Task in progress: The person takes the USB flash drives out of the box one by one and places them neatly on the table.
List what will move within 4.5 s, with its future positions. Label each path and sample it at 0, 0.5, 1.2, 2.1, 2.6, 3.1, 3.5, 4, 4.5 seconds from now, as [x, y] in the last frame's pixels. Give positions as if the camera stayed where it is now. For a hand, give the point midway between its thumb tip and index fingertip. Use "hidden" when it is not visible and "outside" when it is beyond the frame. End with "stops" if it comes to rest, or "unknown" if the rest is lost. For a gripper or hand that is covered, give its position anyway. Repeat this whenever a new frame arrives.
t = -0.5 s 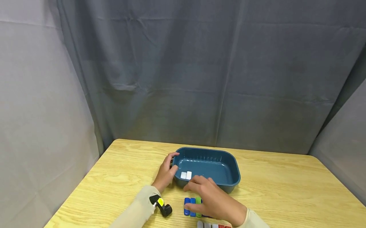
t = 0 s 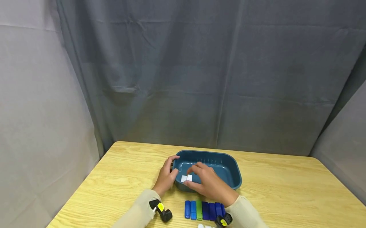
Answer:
white USB flash drive: [189, 178] [189, 178] hidden hidden hidden [197, 181] [197, 181] [197, 180] [196, 174]

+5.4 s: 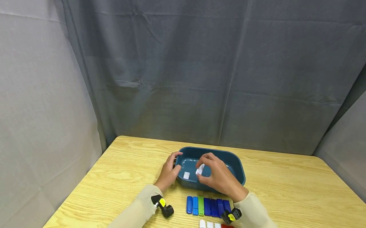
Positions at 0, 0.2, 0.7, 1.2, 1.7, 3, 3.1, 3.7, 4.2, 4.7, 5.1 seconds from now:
white USB flash drive: [200, 170] [199, 174] [198, 196] [197, 218] [196, 224] stops
right hand: [201, 171] [201, 175] [200, 196] [199, 219] outside outside outside outside [195, 226] [192, 200] [190, 179]

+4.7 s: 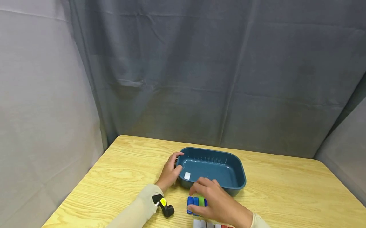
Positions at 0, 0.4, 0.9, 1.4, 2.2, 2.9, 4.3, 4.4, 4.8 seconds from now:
white USB flash drive: [187, 176] [187, 176] [187, 176] hidden hidden hidden [189, 171] stops
right hand: [194, 200] [192, 179] [191, 170] [189, 170] [188, 174] [188, 174] [191, 171] stops

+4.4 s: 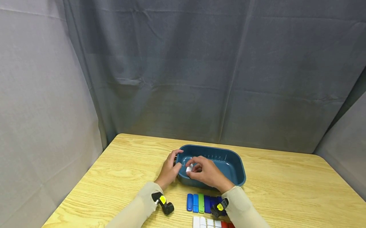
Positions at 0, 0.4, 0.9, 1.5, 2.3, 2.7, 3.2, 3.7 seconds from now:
white USB flash drive: [189, 168] [190, 167] [190, 175] [191, 204] [190, 219] [189, 222] stops
right hand: [192, 169] [193, 167] [192, 175] [193, 207] [189, 220] stops

